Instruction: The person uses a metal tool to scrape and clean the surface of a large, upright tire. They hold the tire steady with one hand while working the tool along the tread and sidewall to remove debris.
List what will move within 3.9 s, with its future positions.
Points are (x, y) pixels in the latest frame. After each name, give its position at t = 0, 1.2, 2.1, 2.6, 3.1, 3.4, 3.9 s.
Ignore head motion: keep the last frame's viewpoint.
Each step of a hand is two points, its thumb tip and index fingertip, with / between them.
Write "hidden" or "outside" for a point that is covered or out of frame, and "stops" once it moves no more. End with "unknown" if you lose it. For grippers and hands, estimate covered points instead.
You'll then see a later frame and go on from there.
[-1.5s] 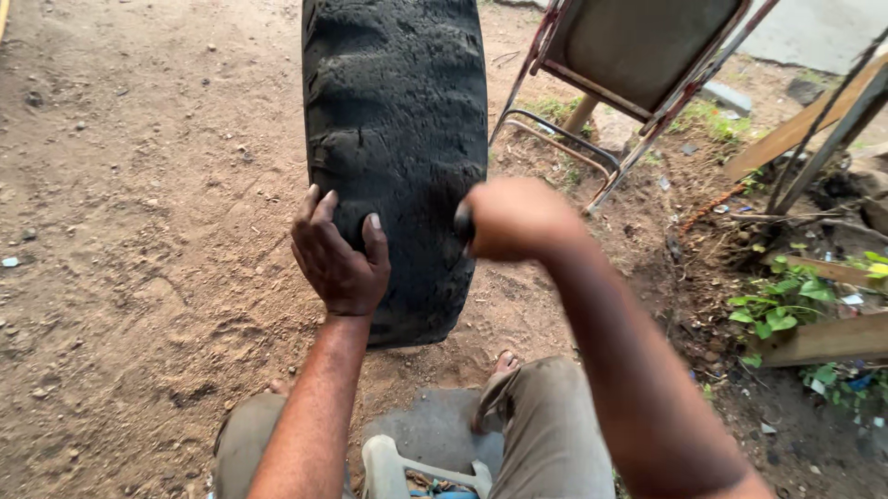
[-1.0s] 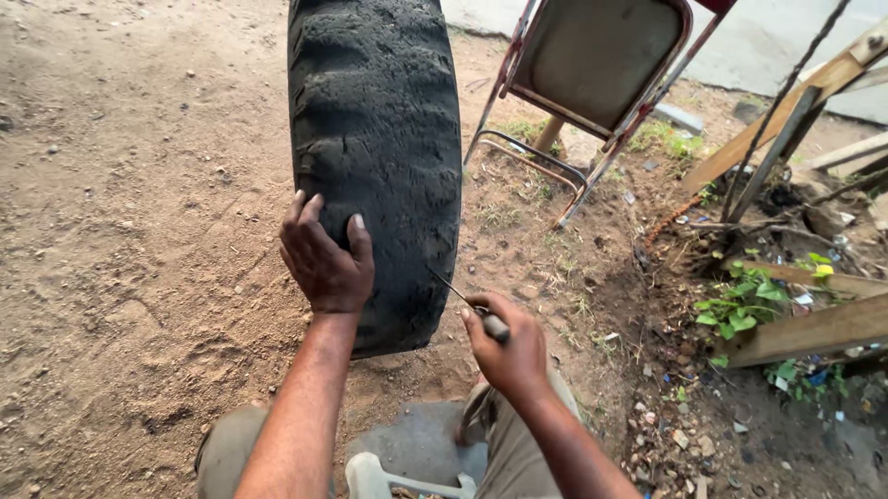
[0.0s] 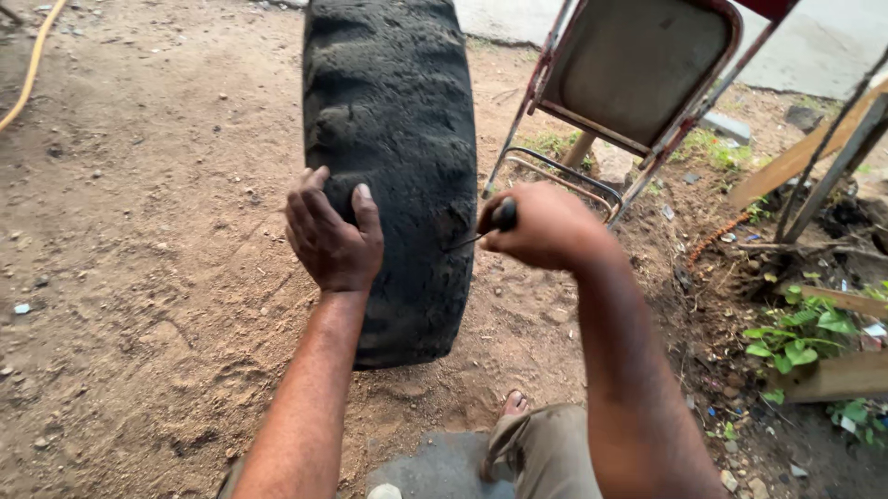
large worn black tire: (391, 169) (395, 166) (405, 174) (397, 158) (403, 150) stops
T-handle metal tire reamer tool: (494, 225) (454, 299) (464, 321) (456, 323) (440, 314) (432, 313) (420, 306)
left hand: (361, 187)/(321, 170) (364, 179)/(324, 161) (379, 201)/(341, 185) (367, 188)/(328, 170) (371, 174)/(331, 156) stops
right hand: (489, 245)/(488, 237) (461, 310)/(462, 289) (465, 325)/(471, 301) (453, 323)/(462, 300) (434, 315)/(449, 289) (422, 314)/(444, 291) (408, 312)/(436, 289)

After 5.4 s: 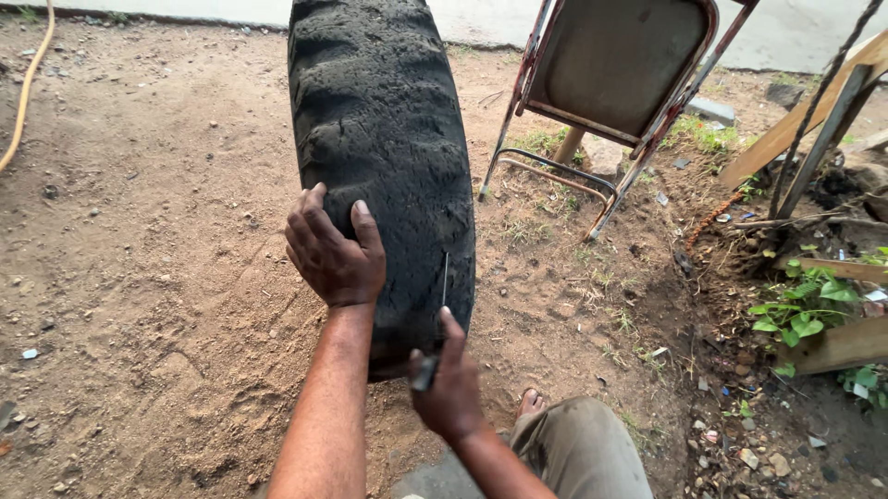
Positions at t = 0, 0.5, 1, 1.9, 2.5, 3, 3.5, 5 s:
large worn black tire: (386, 173) (390, 180) (418, 182) (404, 190) (409, 178) (413, 170) (413, 170) (405, 206)
T-handle metal tire reamer tool: (437, 333) (498, 329) (467, 320) (475, 315) (458, 335) (434, 333) (439, 331) (507, 305)
left hand: (358, 204)/(318, 185) (368, 224)/(328, 207) (412, 229)/(373, 209) (401, 229)/(361, 212) (397, 230)/(358, 211) (395, 227)/(358, 209) (393, 227)/(358, 207) (384, 242)/(331, 236)
right hand: (420, 351)/(443, 314) (488, 341)/(481, 312) (489, 322)/(492, 321) (484, 316)/(494, 301) (458, 336)/(478, 302) (430, 339)/(467, 303) (434, 346)/(467, 305) (496, 319)/(490, 306)

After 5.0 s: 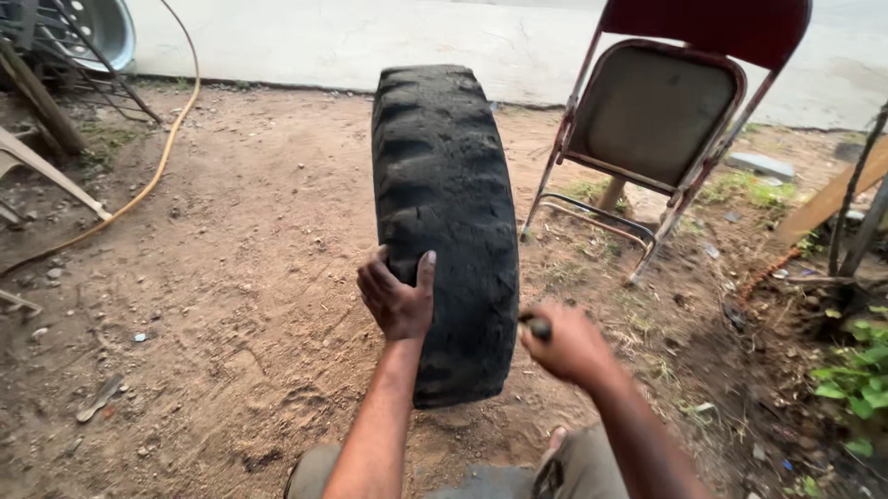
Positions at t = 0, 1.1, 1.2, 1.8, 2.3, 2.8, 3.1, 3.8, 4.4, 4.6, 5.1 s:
large worn black tire: (447, 229) (442, 213) (441, 211) (442, 215) (443, 212) (450, 221) (445, 216) (447, 218) (443, 213) (451, 215) (444, 212)
T-handle metal tire reamer tool: (534, 324) (482, 370) (498, 389) (537, 379) (567, 345) (567, 360) (547, 363) (542, 344) (549, 337) (571, 330) (536, 341)
left hand: (426, 258)/(382, 251) (414, 222)/(363, 217) (415, 222)/(364, 218) (420, 233)/(370, 226) (430, 239)/(374, 234) (428, 251)/(381, 241) (423, 244)/(377, 234) (422, 235)/(377, 225) (420, 228)/(376, 221) stops
right hand: (523, 336)/(518, 325) (478, 399)/(502, 334) (474, 393)/(509, 336) (522, 387)/(527, 347) (573, 347)/(538, 322) (553, 374)/(541, 335) (559, 354)/(535, 328) (551, 337)/(535, 328) (548, 325)/(534, 319) (541, 330)/(531, 310) (548, 337)/(527, 310)

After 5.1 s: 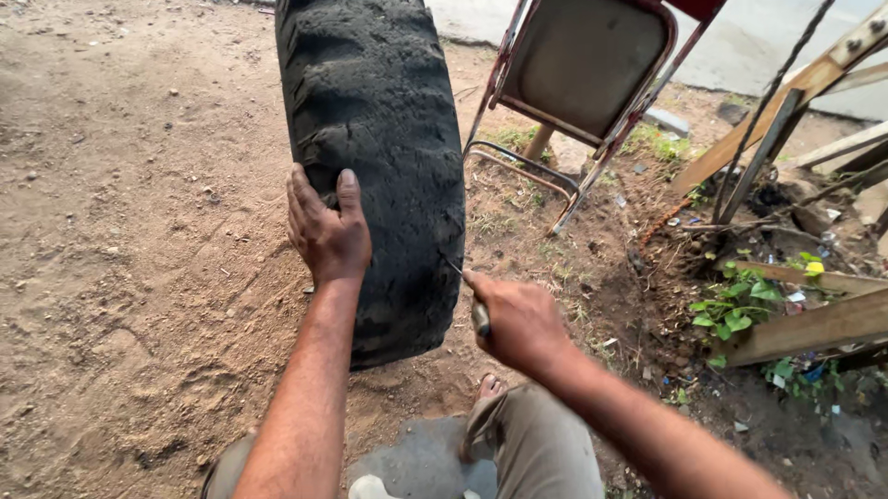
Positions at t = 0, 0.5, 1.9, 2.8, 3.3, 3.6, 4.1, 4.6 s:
T-handle metal tire reamer tool: (477, 302) (429, 328) (425, 308) (477, 227) (396, 283) (433, 302) (497, 265) (444, 291)
left hand: (346, 176)/(289, 166) (337, 170)/(284, 163) (335, 173)/(283, 163) (328, 161)/(280, 151) (332, 170)/(283, 158) stops
right hand: (490, 297)/(468, 271) (430, 329)/(447, 287) (440, 299)/(436, 266) (477, 252)/(457, 238) (409, 279)/(424, 281) (441, 294)/(445, 272) (481, 268)/(464, 254) (460, 273)/(445, 255)

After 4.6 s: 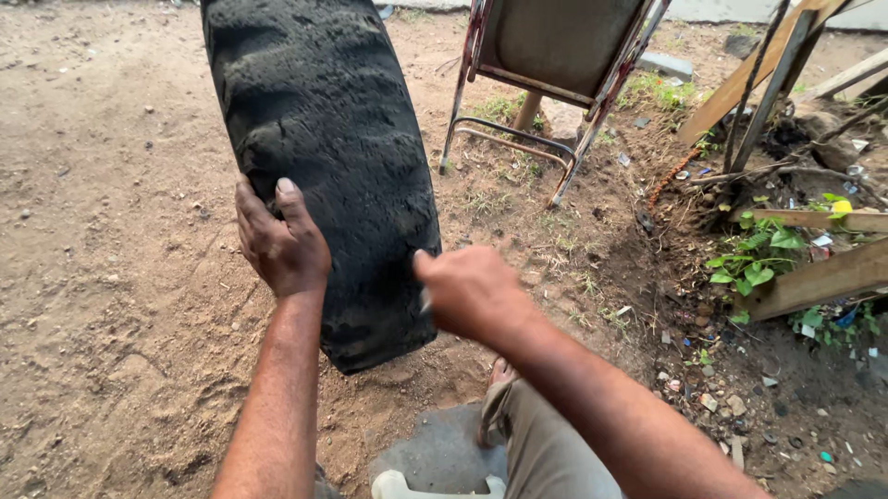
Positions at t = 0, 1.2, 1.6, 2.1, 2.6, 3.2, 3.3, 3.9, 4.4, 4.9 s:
large worn black tire: (333, 159) (328, 179) (324, 169) (337, 158) (341, 153) (338, 156) (342, 150) (335, 167) (349, 159) (333, 172)
T-handle metal tire reamer tool: (425, 294) (442, 310) (425, 310) (455, 204) (459, 206) (439, 305) (438, 301) (396, 316) (473, 242) (444, 306)
left hand: (287, 184)/(238, 179) (288, 211)/(239, 202) (279, 216)/(231, 204) (301, 188)/(248, 176) (287, 198)/(242, 184) (289, 189)/(237, 183) (290, 188)/(240, 183) (287, 194)/(237, 190) (302, 204)/(255, 194) (290, 211)/(242, 203)
right hand: (439, 273)/(423, 255) (422, 312)/(432, 295) (402, 320)/(410, 307) (444, 212)/(454, 219) (453, 220)/(451, 223) (415, 324)/(424, 318) (409, 323)/(421, 332) (383, 326)/(394, 320) (443, 250)/(476, 265) (420, 325)/(444, 324)

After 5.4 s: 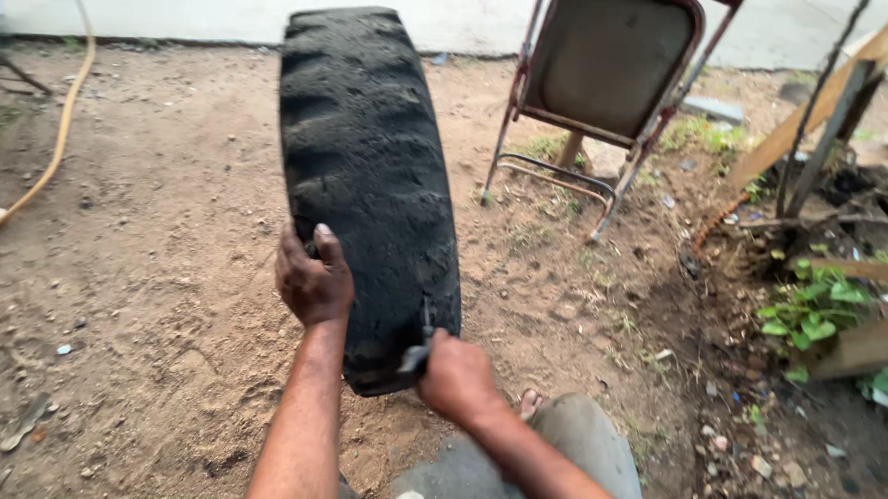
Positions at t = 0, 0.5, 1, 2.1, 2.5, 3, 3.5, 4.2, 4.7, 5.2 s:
large worn black tire: (372, 191) (373, 184) (372, 191) (371, 194) (376, 186) (378, 193) (380, 191) (379, 200) (387, 207) (391, 203)
T-handle metal tire reamer tool: (423, 342) (430, 336) (417, 338) (459, 326) (453, 309) (442, 317) (442, 320) (444, 312) (464, 334) (456, 327)
left hand: (323, 227)/(287, 220) (333, 224)/(294, 215) (331, 221)/(293, 214) (334, 223)/(295, 203) (339, 222)/(302, 202) (343, 229)/(303, 210) (337, 228)/(299, 210) (337, 230)/(299, 213) (407, 258)/(370, 219) (416, 255)/(368, 216)
right hand: (421, 359)/(439, 349) (415, 346)/(424, 357) (388, 350)/(420, 357) (465, 326)/(474, 330) (453, 306)/(467, 304) (425, 342)/(457, 312) (455, 336)/(473, 306) (454, 330)/(431, 312) (445, 325)/(448, 330) (423, 329)/(441, 335)

